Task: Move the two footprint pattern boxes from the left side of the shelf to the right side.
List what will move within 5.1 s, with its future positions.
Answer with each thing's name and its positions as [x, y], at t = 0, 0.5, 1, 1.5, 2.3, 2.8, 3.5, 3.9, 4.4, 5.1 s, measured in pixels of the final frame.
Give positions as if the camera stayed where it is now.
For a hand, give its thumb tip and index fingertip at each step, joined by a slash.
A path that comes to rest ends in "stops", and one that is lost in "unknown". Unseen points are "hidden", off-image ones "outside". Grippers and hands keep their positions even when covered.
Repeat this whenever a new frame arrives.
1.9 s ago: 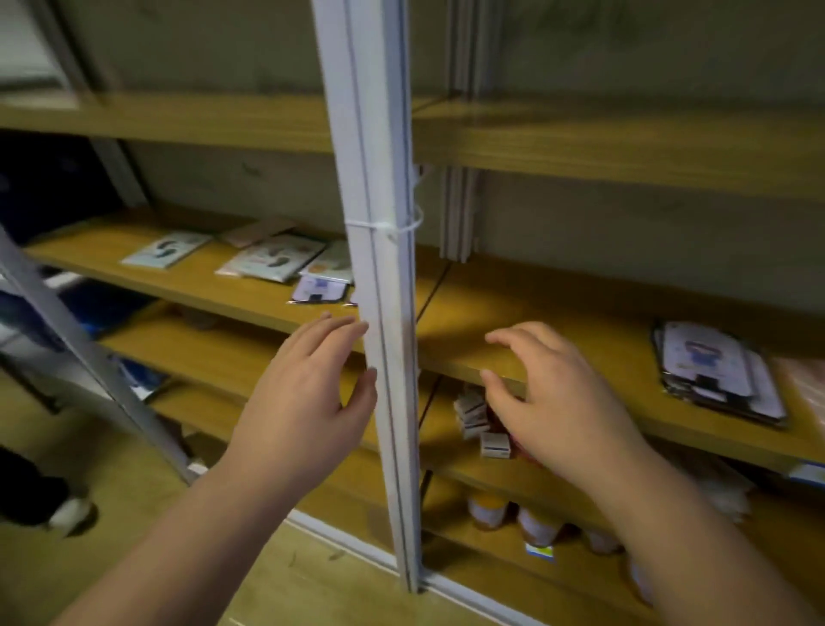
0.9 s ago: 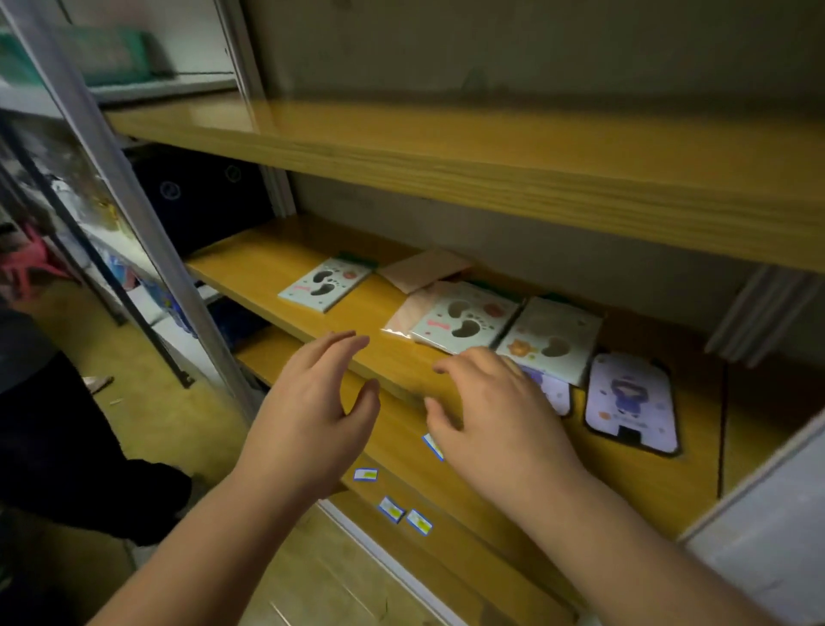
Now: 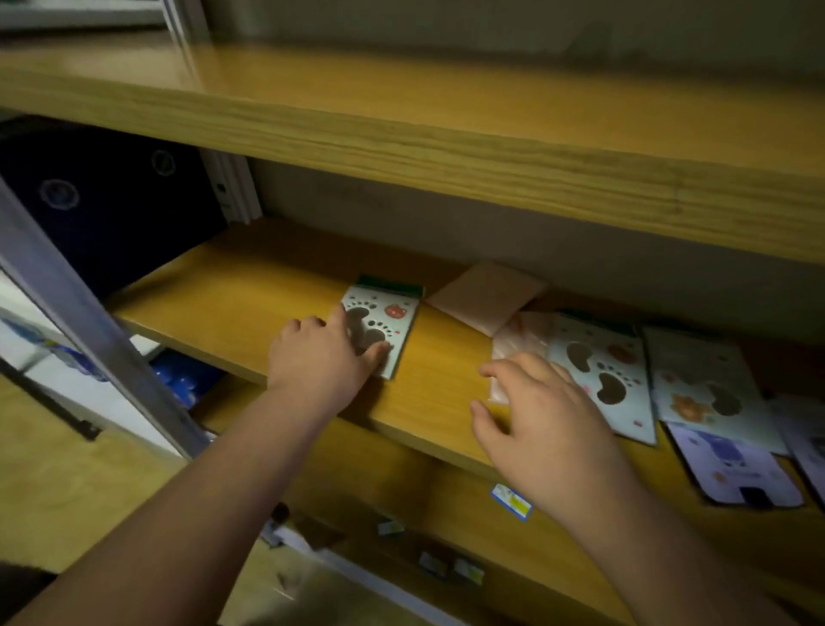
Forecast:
footprint pattern box with red bear face: [375, 327] [357, 319] [461, 321] [497, 338] [622, 424] hidden hidden hidden hidden outside
footprint pattern box with red bear face: [603, 374] [603, 374] [597, 367] [598, 372] outside hidden hidden hidden hidden hidden
left hand: [387, 342]/[337, 304] [364, 325]/[342, 303] [451, 324]/[445, 309] [488, 338]/[483, 330] [608, 425]/[596, 407] unknown
right hand: [471, 398]/[474, 362] [503, 374]/[512, 345] [584, 391]/[657, 384] [579, 394]/[651, 391] outside unknown

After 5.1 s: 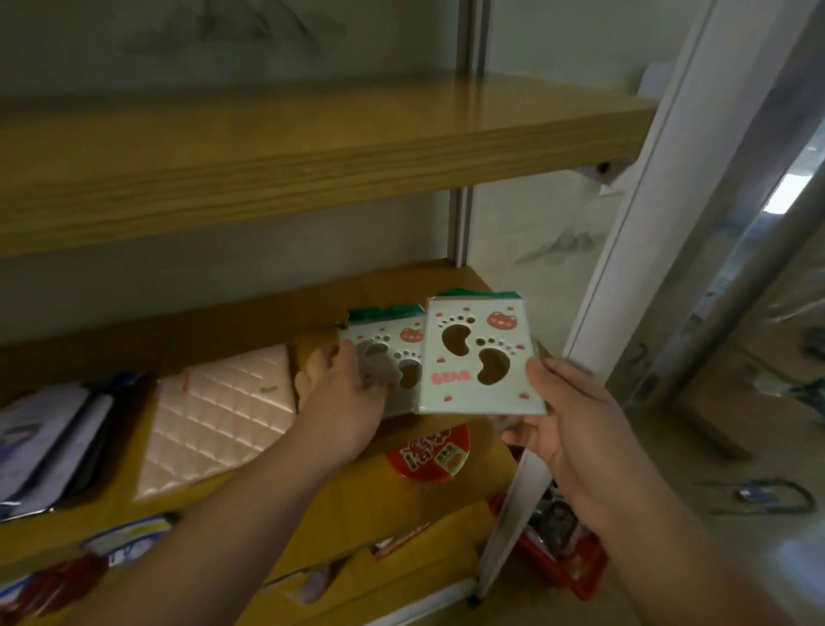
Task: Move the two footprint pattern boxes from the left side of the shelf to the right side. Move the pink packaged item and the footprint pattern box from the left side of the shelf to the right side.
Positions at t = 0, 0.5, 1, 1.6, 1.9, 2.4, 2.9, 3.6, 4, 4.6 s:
footprint pattern box with red bear face: [388, 360] [357, 367] hidden hidden hidden hidden hidden hidden hidden hidden
footprint pattern box with red bear face: [478, 354] [403, 342] [391, 352] stops
left hand: [377, 372]/[360, 340] [335, 396]/[315, 345] [335, 393]/[310, 345] [174, 425]/[148, 377] outside unknown
right hand: [525, 365]/[512, 360] [433, 336]/[428, 339] [419, 354]/[422, 313] [263, 411]/[262, 361] [60, 501]/[74, 441] unknown

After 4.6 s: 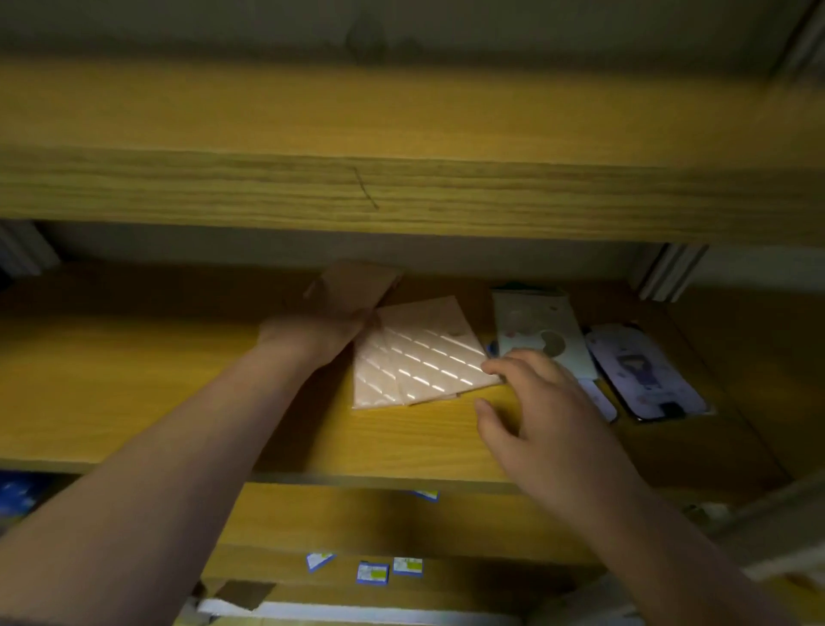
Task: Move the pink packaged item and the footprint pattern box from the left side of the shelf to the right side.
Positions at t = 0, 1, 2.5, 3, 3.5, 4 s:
footprint pattern box with orange bear and hearts: [541, 330] [538, 329] outside outside outside outside
pink quilted packaged item: [351, 292] [345, 336] [654, 507] outside outside outside
left hand: [376, 305]/[331, 285] [329, 322]/[319, 332] [733, 566]/[694, 532] outside outside outside
right hand: [476, 400]/[476, 359] [524, 351]/[591, 356] outside outside outside outside

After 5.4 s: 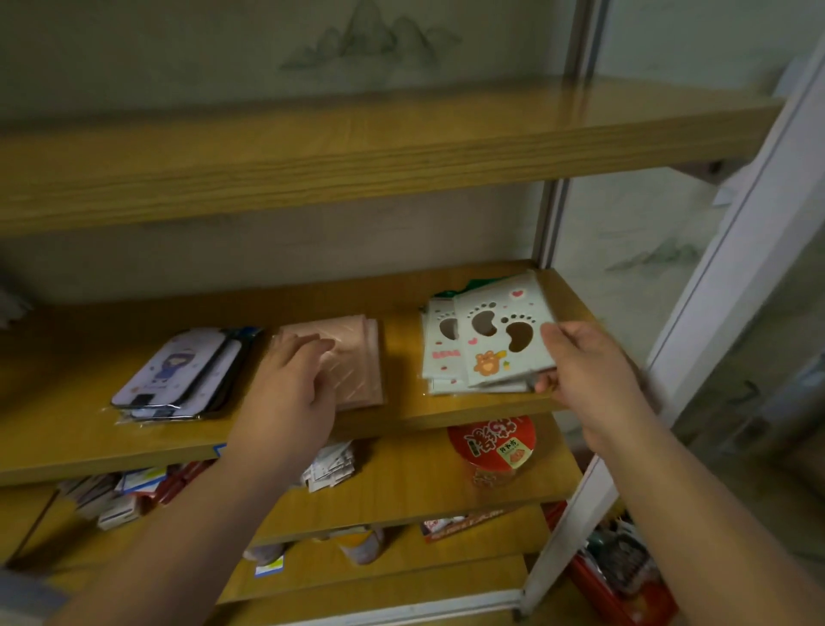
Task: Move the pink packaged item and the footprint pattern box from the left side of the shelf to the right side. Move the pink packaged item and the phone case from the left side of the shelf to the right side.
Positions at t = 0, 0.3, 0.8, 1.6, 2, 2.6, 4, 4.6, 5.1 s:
footprint pattern box with orange bear and hearts: [505, 330] [482, 340] [462, 340] stops
left hand: [321, 376]/[328, 347] [339, 374]/[341, 344] [319, 389]/[314, 345] outside outside outside outside outside outside
right hand: [547, 324]/[537, 328] [516, 338]/[530, 334] [421, 364]/[421, 333] outside outside outside outside outside outside

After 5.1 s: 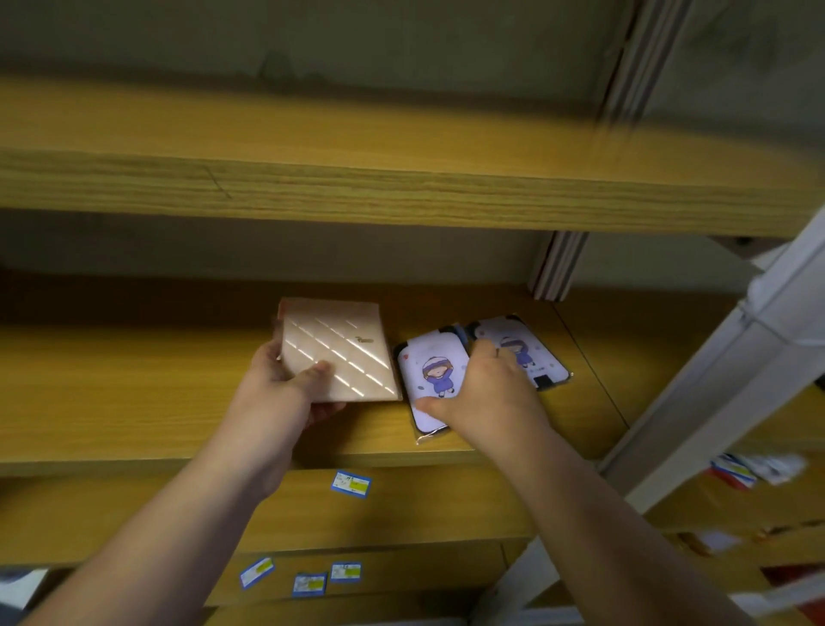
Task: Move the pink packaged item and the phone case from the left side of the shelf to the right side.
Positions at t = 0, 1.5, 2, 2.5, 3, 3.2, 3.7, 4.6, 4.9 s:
pink quilted packaged item: [338, 350] outside outside [797, 363] [805, 363] [788, 364] outside outside outside
purple cartoon girl phone case: [436, 377] outside outside outside outside stops
left hand: [325, 363]/[313, 340] outside/[814, 603] outside outside/[797, 343] outside/[811, 342] outside/[817, 349] outside outside outside
right hand: [415, 397]/[471, 352] outside outside outside outside outside outside outside outside

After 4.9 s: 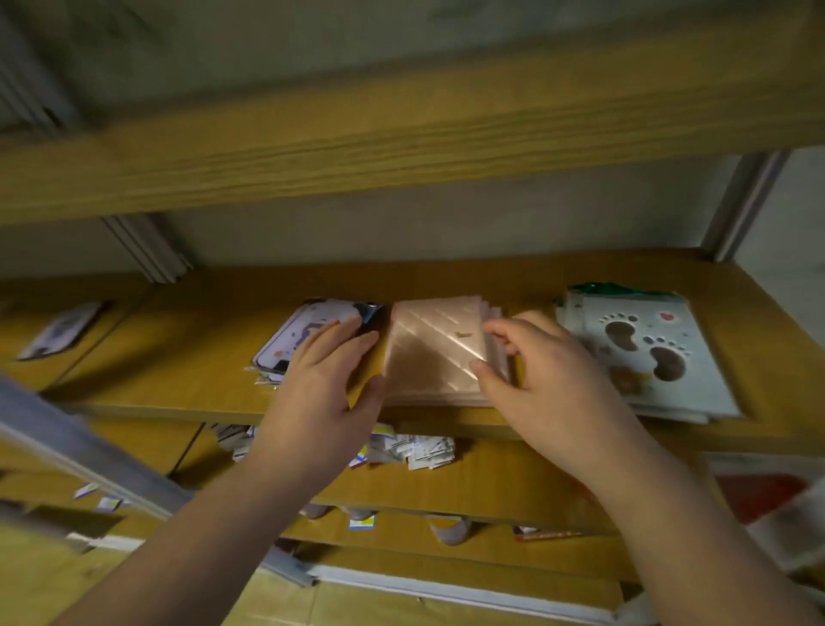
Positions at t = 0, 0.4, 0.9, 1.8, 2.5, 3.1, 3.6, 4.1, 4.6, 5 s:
purple cartoon girl phone case: [61, 330] [61, 330] [61, 330] [61, 330] [61, 330] [61, 330] [61, 330] [43, 338] outside outside
left hand: [380, 375]/[375, 328] [213, 411]/[206, 358] outside outside outside outside outside outside outside outside
right hand: [469, 361]/[474, 316] [312, 382]/[321, 331] outside outside outside outside outside/[10, 330] [1, 354]/[60, 333] outside outside

